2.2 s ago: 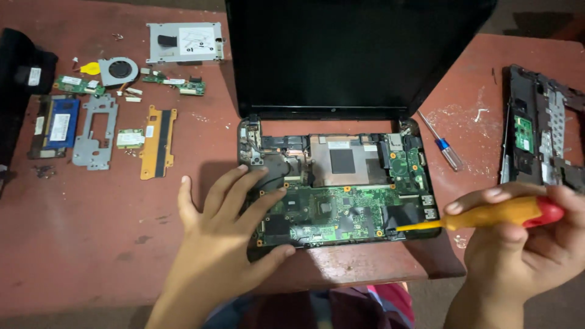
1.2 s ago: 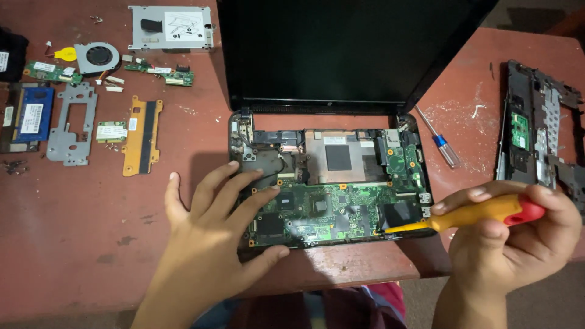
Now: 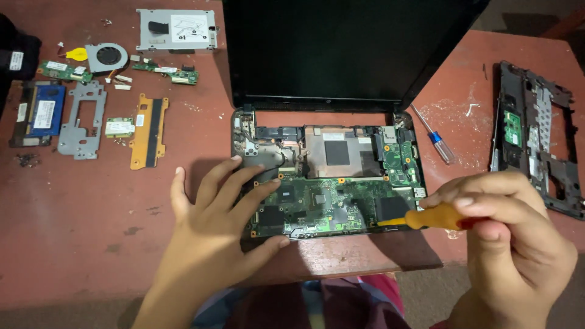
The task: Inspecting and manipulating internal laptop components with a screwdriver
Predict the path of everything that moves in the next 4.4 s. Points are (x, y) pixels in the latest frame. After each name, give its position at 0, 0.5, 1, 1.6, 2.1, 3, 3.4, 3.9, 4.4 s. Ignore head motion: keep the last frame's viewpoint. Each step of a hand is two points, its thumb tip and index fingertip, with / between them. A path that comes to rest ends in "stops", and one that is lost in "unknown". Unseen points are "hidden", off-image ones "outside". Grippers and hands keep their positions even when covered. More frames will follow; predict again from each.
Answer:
yellow screwdriver with red cap: (433, 218) (420, 227) (440, 219) (430, 224) (439, 222) (422, 221) (440, 213) (425, 219) (440, 217)
right hand: (485, 222)/(457, 207) (508, 225)/(492, 219) (507, 228)/(493, 208) (504, 214)/(478, 227) (502, 220)/(501, 210) (504, 219)/(495, 207) (503, 215)/(487, 196) (521, 217)/(488, 207) (518, 224)/(496, 200)

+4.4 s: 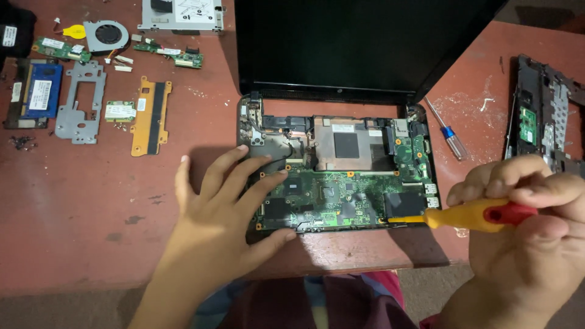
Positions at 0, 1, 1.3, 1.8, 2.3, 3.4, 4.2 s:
yellow screwdriver with red cap: (461, 217) (463, 219) (447, 221) (465, 217) (463, 222) (462, 207) (494, 200)
right hand: (549, 227)/(523, 201) (546, 231)/(520, 210) (551, 215)/(510, 222) (561, 220)/(529, 201) (570, 232)/(523, 197) (520, 219)/(519, 188) (579, 206)/(553, 177)

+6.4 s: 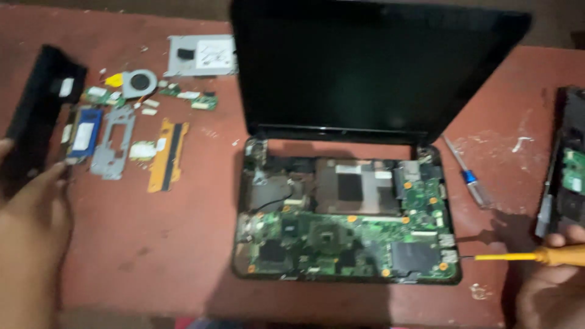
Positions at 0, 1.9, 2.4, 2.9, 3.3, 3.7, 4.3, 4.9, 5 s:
yellow screwdriver with red cap: hidden (461, 222) (464, 229) (476, 223) stops
screwdriver with clear and blue handle: (468, 176) (468, 176) (468, 176) (468, 176) (491, 171) outside (578, 262) (542, 273) (528, 278)

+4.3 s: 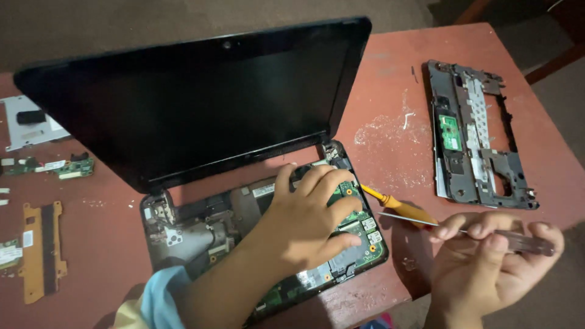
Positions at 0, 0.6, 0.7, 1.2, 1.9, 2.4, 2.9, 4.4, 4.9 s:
screwdriver with clear and blue handle: (475, 233) (452, 251) (443, 259) (452, 218) (452, 232) (449, 229) (429, 219) (331, 187) (360, 152)
left hand: (359, 242)/(354, 206) (350, 244)/(345, 211) (352, 246)/(347, 210) (351, 244)/(345, 205) (351, 243)/(344, 208) (351, 241)/(341, 208) (322, 226)/(342, 190) (332, 230)/(310, 167) (332, 229)/(308, 166)
right hand: (494, 236)/(532, 226) (467, 258)/(498, 254) (466, 279)/(455, 267) (462, 219)/(483, 218) (464, 238)/(489, 237) (458, 236)/(485, 229) (474, 250)/(468, 264) (340, 180)/(358, 188) (360, 158)/(379, 159)

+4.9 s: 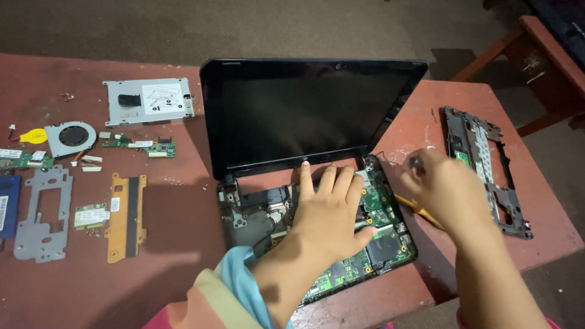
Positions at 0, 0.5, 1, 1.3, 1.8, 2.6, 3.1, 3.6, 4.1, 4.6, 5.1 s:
yellow screwdriver with red cap: (419, 209) (419, 209) (419, 209) (419, 209) (419, 209) (419, 209) (419, 209) (419, 209) (427, 213) (477, 205) (462, 240)
screwdriver with clear and blue handle: (416, 164) (413, 168) (493, 159) (469, 185) (432, 187) stops
short thin black cable: (385, 159) (390, 167) (405, 188) stops
left hand: (374, 231)/(357, 175) (375, 230)/(358, 176) (380, 235)/(370, 172) (358, 262)/(349, 193) (292, 309)/(256, 240) (303, 306)/(257, 249) (297, 306)/(259, 251) (298, 308)/(257, 247) (299, 322)/(266, 237) (297, 323)/(270, 243) (285, 316)/(265, 248)
right hand: (403, 173)/(416, 176) (404, 177)/(401, 180) (503, 154)/(490, 143) (482, 192)/(484, 183) (431, 202)/(430, 194) (388, 268)/(376, 203) (379, 277)/(368, 211) (409, 271)/(396, 210) (425, 224)/(423, 205) (471, 213)/(521, 217) (504, 257)/(500, 233)

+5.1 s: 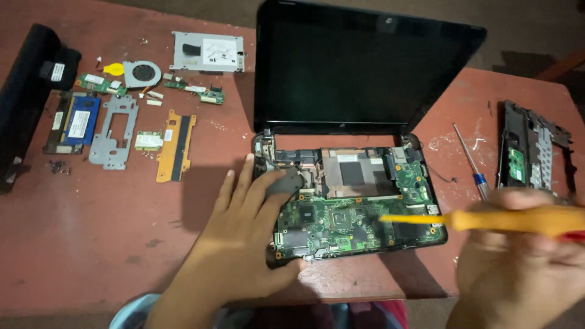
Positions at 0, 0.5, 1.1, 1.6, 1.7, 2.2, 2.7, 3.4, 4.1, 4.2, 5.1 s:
yellow screwdriver with red cap: (498, 221) (350, 241) (323, 257) (345, 252) (356, 260) outside (359, 260) (366, 257) (350, 257) (351, 258) (376, 264)
left hand: (298, 265)/(289, 199) (301, 269)/(286, 200) (301, 274)/(287, 197) (308, 272)/(283, 199) (310, 265)/(282, 192) (308, 276)/(294, 203) (318, 276)/(294, 199) (317, 270)/(291, 199) (308, 274)/(291, 198) stops
right hand: (545, 240)/(545, 218) (371, 265)/(401, 229) (322, 298)/(371, 247) (358, 264)/(373, 257) (369, 277)/(379, 259) (382, 301)/(333, 281) (384, 229)/(337, 215) (400, 228)/(376, 216) (395, 249)/(376, 244) (398, 256)/(382, 252) (419, 278)/(411, 267)

